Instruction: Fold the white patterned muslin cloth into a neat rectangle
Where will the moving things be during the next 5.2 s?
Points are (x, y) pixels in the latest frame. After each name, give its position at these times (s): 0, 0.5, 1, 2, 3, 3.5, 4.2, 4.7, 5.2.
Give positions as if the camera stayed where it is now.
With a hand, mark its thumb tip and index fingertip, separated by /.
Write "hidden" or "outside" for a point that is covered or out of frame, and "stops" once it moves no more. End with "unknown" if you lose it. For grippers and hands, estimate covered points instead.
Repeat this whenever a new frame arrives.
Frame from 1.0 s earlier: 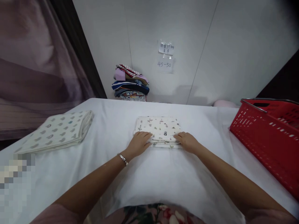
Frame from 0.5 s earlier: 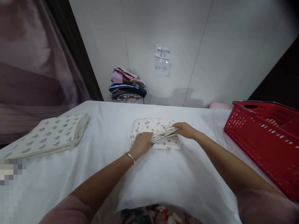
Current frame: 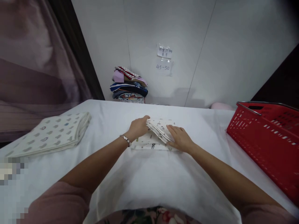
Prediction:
white muslin cloth with small prints: (156, 133) (156, 133) (157, 123) (156, 114) (155, 159) (160, 137) (158, 136) stops
left hand: (145, 126)/(150, 119) (147, 118)/(151, 114) (142, 95)/(144, 92) (144, 68)/(143, 70) (129, 184)/(138, 182) (147, 120)/(148, 119) (145, 119)/(145, 118) (151, 127)/(149, 121) (138, 124)/(134, 121)
right hand: (170, 141)/(167, 126) (174, 129)/(170, 117) (179, 98)/(177, 98) (181, 74)/(180, 72) (189, 190)/(185, 190) (173, 122)/(172, 120) (172, 121)/(171, 117) (166, 129)/(167, 122) (173, 131)/(175, 126)

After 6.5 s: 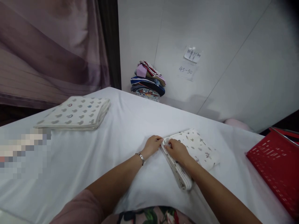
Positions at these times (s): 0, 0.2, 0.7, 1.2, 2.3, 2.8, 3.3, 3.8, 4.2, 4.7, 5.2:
white muslin cloth with small prints: (191, 154) (190, 154) (189, 153) (189, 153) (190, 152) (185, 155) stops
right hand: (166, 145)/(168, 147) (169, 143)/(168, 148) (164, 144)/(164, 146) (166, 142)/(165, 145) (164, 144)/(162, 144) (184, 138)/(183, 131) (196, 129)/(192, 128) (195, 131)/(192, 130) (196, 128)/(193, 129) (189, 125)/(191, 125) (189, 126)/(189, 124)

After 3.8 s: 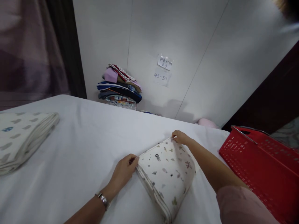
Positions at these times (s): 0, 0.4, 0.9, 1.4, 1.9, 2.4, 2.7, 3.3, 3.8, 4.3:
right hand: (175, 139)/(172, 139) (176, 136)/(173, 137) (169, 133)/(171, 133) (170, 136)/(169, 133) (159, 144)/(159, 137) (145, 158)/(147, 146) (146, 164)/(148, 149) (155, 197)/(153, 179) (165, 205)/(164, 204) (166, 204)/(166, 209)

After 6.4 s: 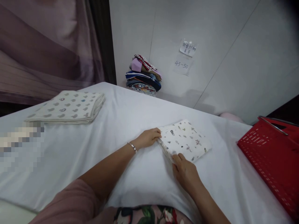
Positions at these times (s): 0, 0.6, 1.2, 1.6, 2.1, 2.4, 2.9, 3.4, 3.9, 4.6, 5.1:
white muslin cloth with small prints: (184, 142) (184, 142) (183, 142) (183, 141) (181, 144) (180, 143) (179, 145) (180, 145) (180, 144) stops
left hand: (156, 138)/(162, 139) (158, 136)/(162, 137) (157, 136)/(162, 137) (163, 137)/(166, 139) (160, 137)/(164, 138) (159, 137)/(163, 137) (162, 133)/(164, 132) (158, 134)/(161, 131) (161, 135)/(160, 134) (159, 133)/(160, 133) (161, 136)/(161, 136)
right hand: (176, 164)/(173, 162) (176, 163)/(173, 162) (175, 162)/(171, 161) (172, 163)/(172, 161) (170, 133)/(172, 126) (169, 128)/(173, 122) (188, 126)/(191, 124) (188, 123)/(192, 124) (184, 122)/(182, 121) (173, 127)/(171, 128) (172, 126)/(170, 127)

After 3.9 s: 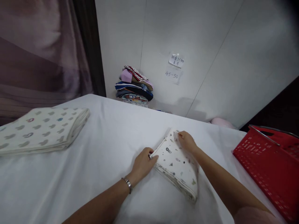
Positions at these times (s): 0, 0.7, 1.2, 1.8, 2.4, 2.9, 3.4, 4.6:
white muslin cloth with small prints: (177, 163) (178, 162) (178, 162) (178, 162) (178, 161) (177, 161) (176, 161) (185, 159)
left hand: (156, 156)/(154, 154) (153, 153)/(155, 153) (156, 157)/(155, 157) (155, 155)/(155, 155) (152, 155)/(154, 154) (152, 155)/(154, 156) (152, 156)/(154, 156) (163, 167)/(162, 170)
right hand: (179, 136)/(177, 135) (168, 144)/(166, 145) (167, 142)/(165, 143) (165, 148)/(160, 148) (161, 150)/(159, 143) (163, 142)/(165, 134) (165, 135)/(169, 129) (187, 157)/(187, 147)

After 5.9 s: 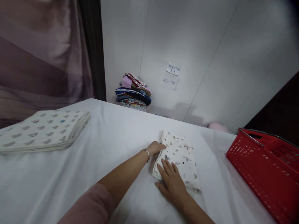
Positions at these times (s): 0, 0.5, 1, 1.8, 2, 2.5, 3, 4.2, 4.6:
left hand: (166, 147)/(161, 149) (163, 148)/(161, 148) (166, 146)/(161, 148) (162, 156)/(163, 157) (157, 150)/(157, 150) (150, 143)/(149, 137) (149, 145)/(155, 142) (155, 147)/(158, 149) (155, 148)/(158, 148)
right hand: (159, 184)/(157, 166) (160, 184)/(156, 167) (193, 172)/(197, 165) (194, 162)/(192, 156) (178, 174)/(175, 166) (173, 180)/(170, 168) (175, 173)/(172, 173) (177, 173)/(173, 169) (177, 176)/(172, 176)

